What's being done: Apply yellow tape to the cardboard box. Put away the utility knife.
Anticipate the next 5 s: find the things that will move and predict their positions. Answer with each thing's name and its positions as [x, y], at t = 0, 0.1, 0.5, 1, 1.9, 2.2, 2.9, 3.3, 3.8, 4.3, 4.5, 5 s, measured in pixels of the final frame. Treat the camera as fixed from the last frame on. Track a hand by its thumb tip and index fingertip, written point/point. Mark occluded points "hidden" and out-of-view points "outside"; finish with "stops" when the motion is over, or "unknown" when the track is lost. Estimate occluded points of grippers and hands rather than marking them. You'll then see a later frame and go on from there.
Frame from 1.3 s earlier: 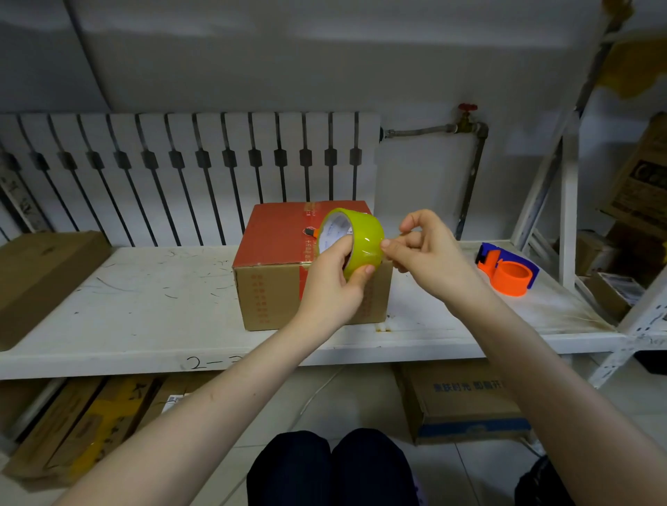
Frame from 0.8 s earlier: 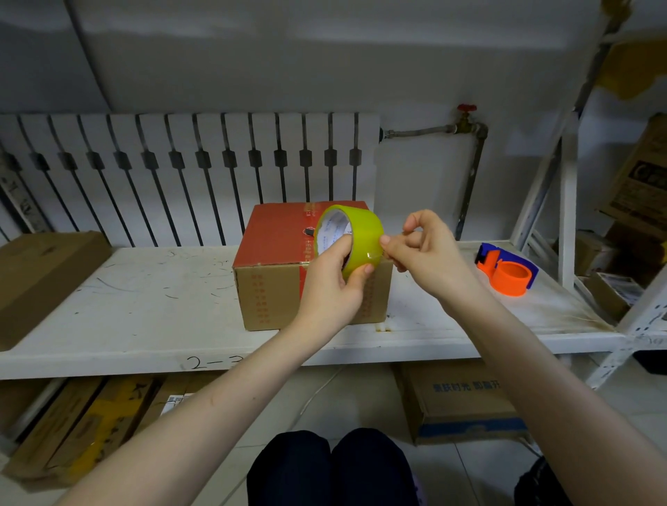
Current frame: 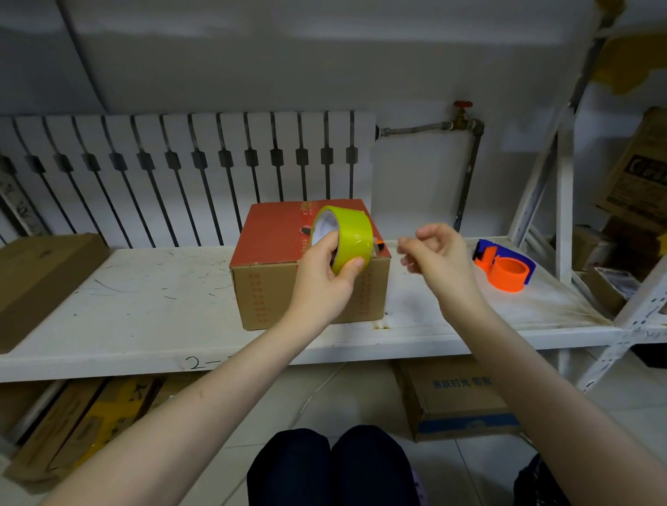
yellow tape roll: [343, 238] [347, 244] [367, 263] [400, 277] [471, 269] stops
orange utility knife: [342, 238] [342, 238] [342, 238] [342, 238] [347, 234] [349, 235] [345, 202] [338, 241] [334, 247] [333, 247] [338, 250] [360, 245]
left hand: [365, 252]/[360, 247] [367, 255]/[361, 249] [381, 268]/[385, 250] [408, 276]/[410, 265] [382, 240]/[384, 237] [373, 240]/[374, 235] [321, 243]/[326, 243] [320, 205]/[351, 214] [317, 205]/[352, 219] [315, 203]/[350, 218] [320, 208]/[353, 220] [352, 219]/[369, 224]
right hand: [399, 238]/[410, 233] [387, 245]/[396, 229] [382, 249]/[384, 250] [417, 277]/[412, 283] [468, 282]/[465, 278] [429, 237]/[426, 233] [365, 210]/[355, 226] [344, 223]/[326, 257] [335, 235]/[321, 265] [328, 257]/[314, 264] [334, 257]/[320, 264] [364, 293]/[374, 277]

